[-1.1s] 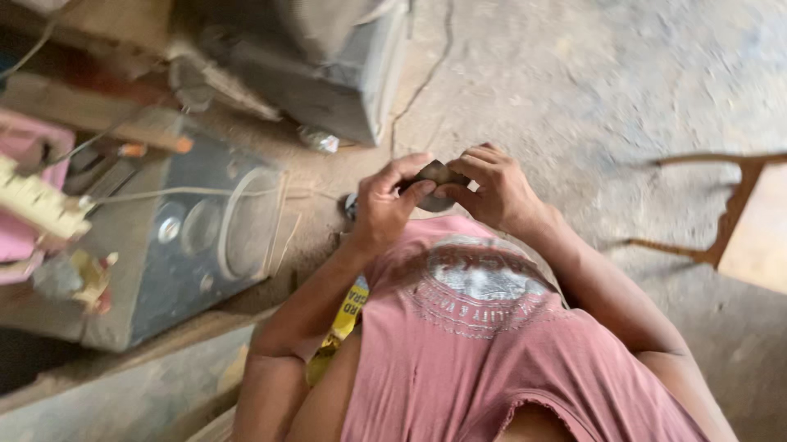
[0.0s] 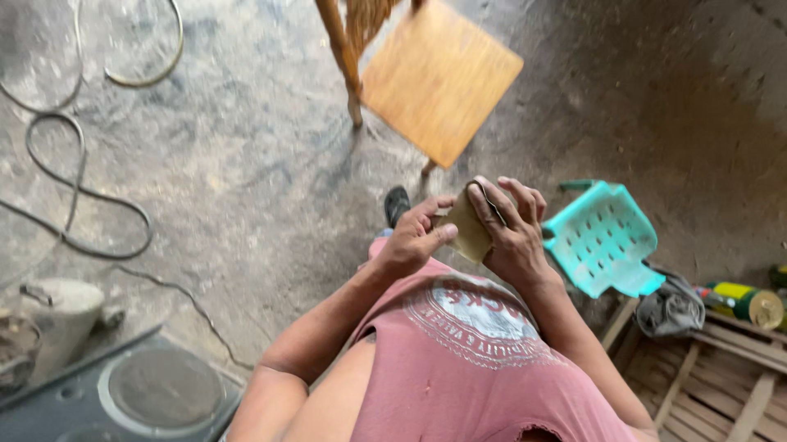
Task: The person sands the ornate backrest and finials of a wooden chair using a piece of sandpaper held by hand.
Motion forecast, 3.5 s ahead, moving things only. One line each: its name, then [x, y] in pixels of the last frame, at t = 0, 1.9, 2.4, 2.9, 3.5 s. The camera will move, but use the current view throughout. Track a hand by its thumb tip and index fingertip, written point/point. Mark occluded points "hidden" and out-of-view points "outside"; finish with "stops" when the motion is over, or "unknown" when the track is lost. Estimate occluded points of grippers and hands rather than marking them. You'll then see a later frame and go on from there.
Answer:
carved wooden chair: [424, 74] outside outside stops
left hand: [454, 228]/[462, 201] outside outside outside outside

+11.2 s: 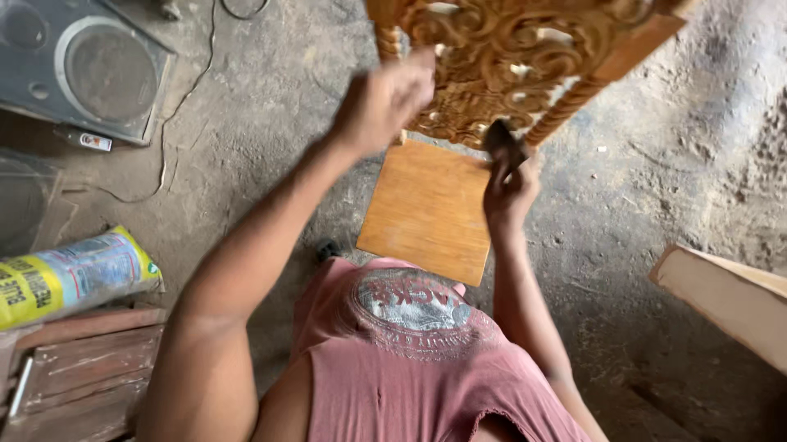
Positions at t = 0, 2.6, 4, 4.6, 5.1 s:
folded worn sandpaper: [503, 144] [348, 197] hidden hidden hidden
left hand: [431, 85]/[428, 62] [337, 199]/[331, 214] [150, 307]/[132, 308] [302, 301]/[309, 308] [411, 304]/[391, 329]
right hand: [503, 150]/[505, 140] outside unknown

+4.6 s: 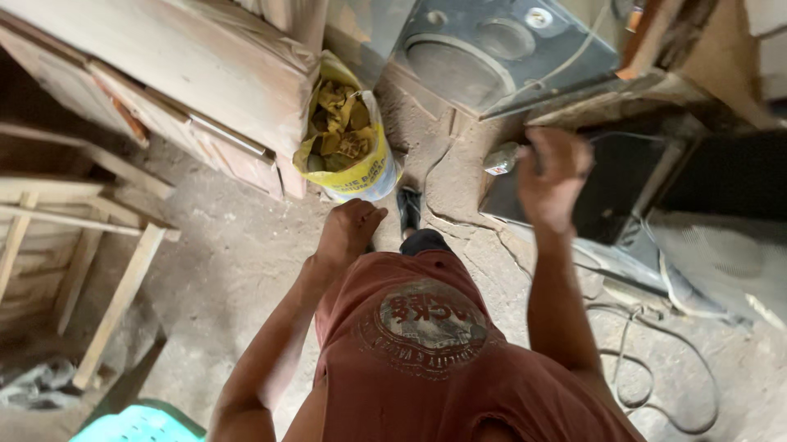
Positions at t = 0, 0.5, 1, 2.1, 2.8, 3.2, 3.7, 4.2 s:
grey sandpaper piece: hidden hidden hidden hidden [363, 281] [351, 275] [361, 284] [392, 281]
dark sandpaper piece: hidden hidden hidden hidden [299, 286] [302, 295] [333, 284] hidden
yellow sack of sandpaper scraps: [347, 135] [347, 135] [334, 277] [325, 293] [339, 281] [481, 133] stops
left hand: [382, 213]/[373, 218] [330, 324]/[312, 293] [360, 350]/[360, 346] [289, 288]/[291, 283] [282, 300]/[285, 289] [295, 298]/[297, 287] [328, 292]/[330, 283] [368, 286]/[367, 277]
right hand: [528, 152]/[533, 138] [485, 166]/[493, 150] [353, 277]/[354, 274] [323, 290]/[314, 286] [369, 260]/[370, 267] [358, 273]/[369, 280] [365, 285]/[370, 285] [412, 282]/[398, 268]

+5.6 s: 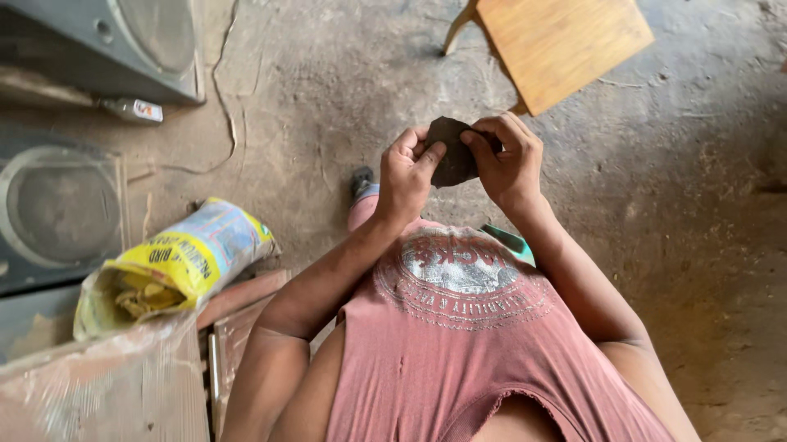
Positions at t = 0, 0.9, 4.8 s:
grey sandpaper piece: [451, 151] [581, 109] outside
carved wooden chair: [559, 43] [559, 43] outside
left hand: [442, 145]/[445, 134] [557, 105]/[566, 93] outside
right hand: [466, 134]/[476, 130] [561, 141]/[593, 102] outside

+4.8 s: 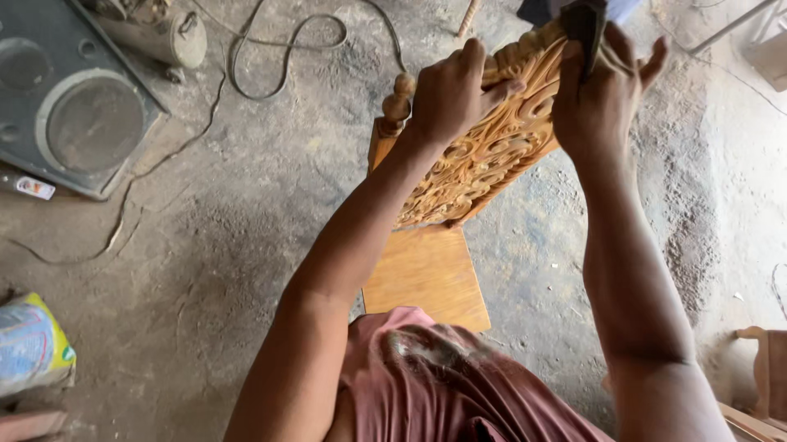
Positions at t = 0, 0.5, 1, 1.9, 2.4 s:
grey sandpaper piece: [584, 29] [527, 25] hidden hidden [459, 59]
carved wooden chair: [449, 203] [444, 199] [446, 198] [438, 197] [430, 199]
left hand: [523, 88]/[482, 66] [517, 85]/[480, 61] [502, 84]/[473, 73] [438, 72]/[411, 64] [440, 73]/[428, 89]
right hand: [545, 25]/[537, 20] [534, 29]/[521, 16] [486, 21]/[497, 39] [509, 55]/[503, 49] [472, 80]/[472, 75]

